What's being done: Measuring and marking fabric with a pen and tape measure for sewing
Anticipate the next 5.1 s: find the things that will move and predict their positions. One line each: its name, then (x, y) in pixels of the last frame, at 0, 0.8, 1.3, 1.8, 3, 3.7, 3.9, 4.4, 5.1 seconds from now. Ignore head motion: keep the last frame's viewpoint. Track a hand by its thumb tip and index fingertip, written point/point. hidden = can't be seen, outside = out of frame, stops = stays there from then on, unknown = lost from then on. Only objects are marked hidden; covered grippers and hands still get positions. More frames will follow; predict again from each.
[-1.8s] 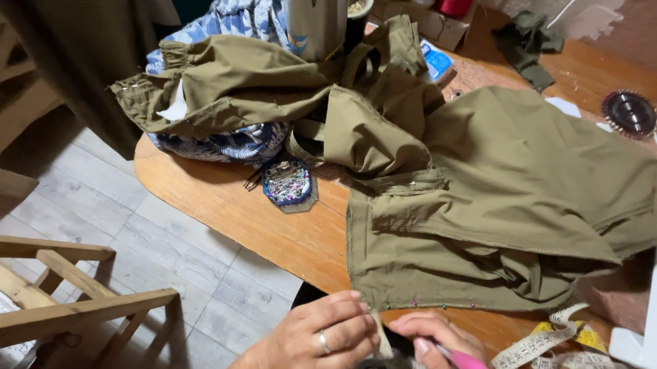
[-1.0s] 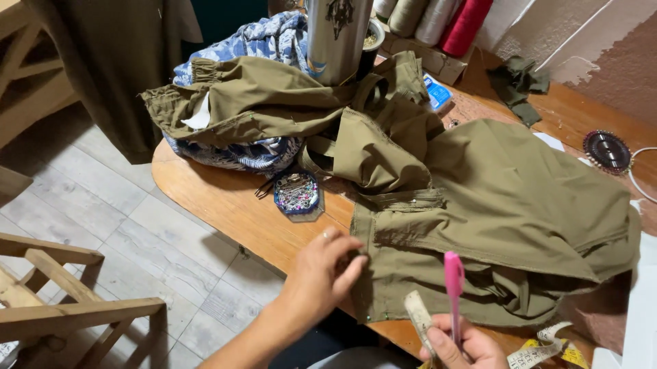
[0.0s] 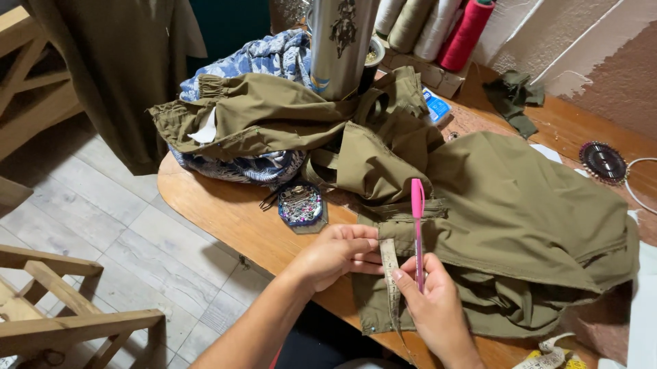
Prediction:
pink pen: (419, 234) (413, 237) (413, 238) (413, 239) (398, 317) (392, 322) (392, 322) (390, 322) (475, 294)
white and yellow tape measure: (391, 282) (388, 281) (387, 282) (387, 283) (379, 341) (377, 343) (377, 346) (377, 346) (388, 357)
left hand: (378, 245)/(386, 243) (384, 247)/(378, 249) (383, 243)/(376, 248) (383, 243)/(376, 247) (356, 348)/(363, 331) (353, 352)/(361, 335) (352, 355)/(369, 332) (351, 350)/(368, 326) (351, 353)/(368, 327)
right hand: (395, 271)/(403, 275) (391, 273)/(391, 262) (387, 275)/(390, 263) (387, 274)/(390, 264) (386, 358)/(386, 342) (384, 361)/(384, 344) (383, 361)/(384, 344) (382, 362)/(383, 345) (435, 322)/(420, 335)

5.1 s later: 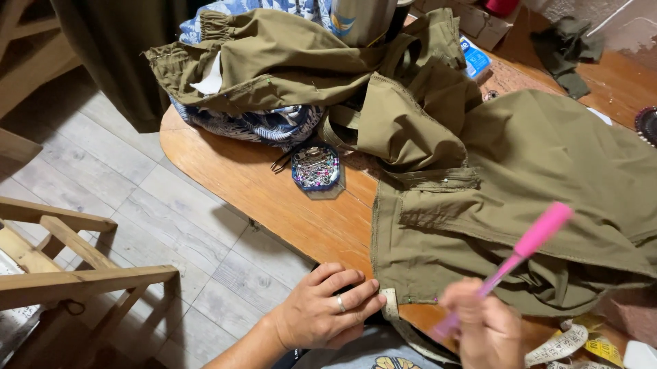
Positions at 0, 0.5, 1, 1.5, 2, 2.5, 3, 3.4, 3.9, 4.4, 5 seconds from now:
pink pen: (505, 269) (477, 291) (474, 291) (478, 291) (476, 292) (530, 295) (482, 313) (550, 319) (500, 311) (494, 310) (493, 311)
white and yellow tape measure: (406, 330) (402, 327) (401, 327) (402, 327) (403, 328) (407, 331) (413, 334) (419, 334) (416, 344) stops
left hand: (366, 323)/(384, 297) (366, 321)/(385, 297) (366, 319)/(383, 298) (366, 320)/(383, 298) (366, 319)/(383, 298) (372, 315)/(384, 297) (379, 307)/(384, 302) (381, 306)/(385, 304) (382, 320)/(375, 318) stops
right hand: (458, 296)/(438, 307) (413, 289)/(411, 284) (411, 291)/(408, 286) (412, 289)/(409, 283) (411, 291)/(408, 285) (450, 286)/(442, 284) (456, 324)/(439, 322) (506, 327)/(466, 333) (434, 296)/(434, 298) (428, 295)/(428, 298) (428, 297)/(427, 298)

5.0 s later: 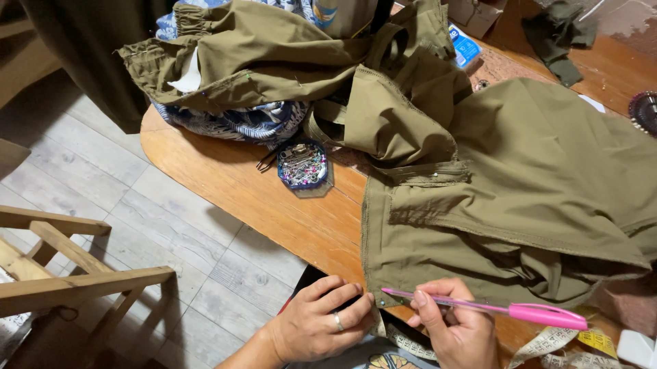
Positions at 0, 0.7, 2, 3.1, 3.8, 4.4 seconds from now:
pink pen: (486, 306) (492, 303) (506, 303) (525, 304) (512, 301) (499, 301)
right hand: (419, 294)/(419, 296) (427, 290)/(427, 293) (439, 287)/(438, 292) (455, 286)/(455, 292) (443, 286)/(443, 290) (432, 287)/(432, 291)

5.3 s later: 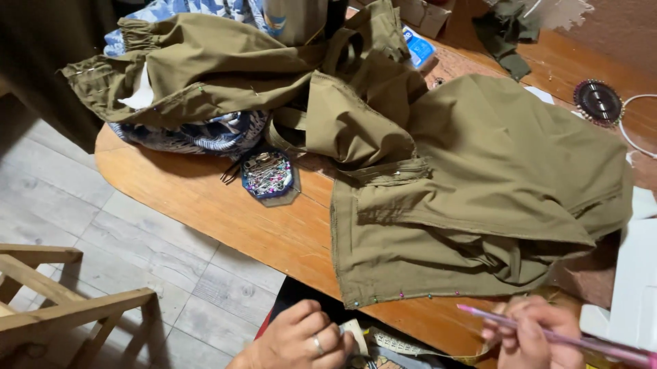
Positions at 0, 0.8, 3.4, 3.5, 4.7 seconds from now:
pink pen: (554, 336) (523, 359) (479, 286) (475, 283) (460, 214)
white and yellow tape measure: (402, 346) (565, 360) (442, 344) (436, 341) (331, 196)
left hand: (350, 333)/(347, 340) (438, 364)/outside outside/(472, 296) outside/(467, 296) (313, 211)/(313, 182)
right hand: (520, 317)/(515, 321) outside/(509, 363) (474, 339)/(473, 303) (474, 339)/(473, 303) (421, 198)/(444, 161)

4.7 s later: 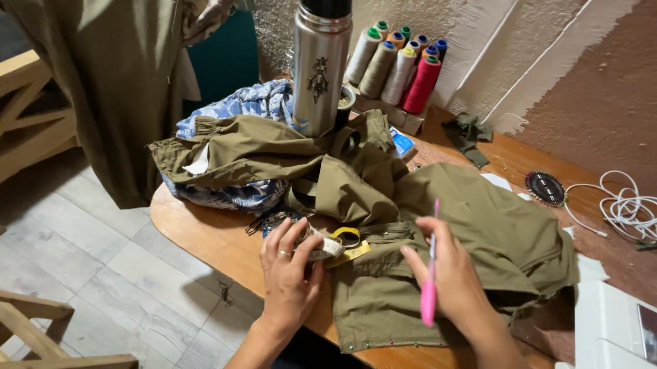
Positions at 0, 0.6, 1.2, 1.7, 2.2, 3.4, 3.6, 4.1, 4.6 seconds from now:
pink pen: (431, 266) (499, 229) (514, 307) (541, 347) (480, 267) (572, 237) (576, 236) (470, 228) (524, 135)
white and yellow tape measure: (333, 246) (338, 248) (315, 223) (320, 255) stops
large olive garment with pinned edge and straps: (462, 236) (440, 240) (444, 247) (449, 248) (441, 240) (444, 253) (454, 248) (436, 249) (450, 226)
olive fabric piece with elastic and white label: (241, 152) (241, 152) (241, 152) (241, 152) (241, 152) (241, 152) (241, 152) (241, 152) (221, 151)
left hand: (317, 260)/(320, 236) (321, 263)/(322, 249) (315, 264)/(319, 234) (340, 279)/(342, 268) (338, 149)/(345, 143) (412, 156)/(399, 152) (392, 217)/(369, 208) (345, 217)/(339, 203) (289, 169)/(285, 150)
right hand: (401, 253)/(418, 225) (466, 204)/(487, 188) (473, 284)/(459, 272) (497, 300)/(480, 311) (485, 267)/(483, 250) (583, 262)/(578, 246) (579, 264)/(580, 244) (459, 246)/(473, 210) (539, 155)/(543, 150)

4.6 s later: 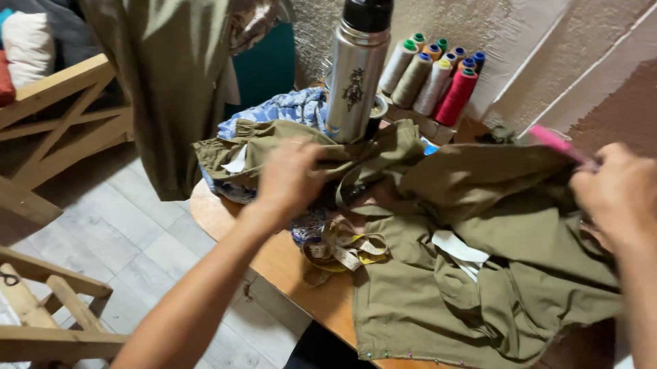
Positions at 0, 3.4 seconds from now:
pink pen: (570, 152) (636, 308)
white and yellow tape measure: (344, 250) (591, 331)
large olive garment with pinned edge and straps: (483, 241) (538, 240)
olive fabric piece with elastic and white label: (262, 152) (387, 262)
left hand: (324, 173)/(322, 154) (332, 242)/(330, 238)
right hand: (586, 174)/(590, 169) (609, 366)/(614, 321)

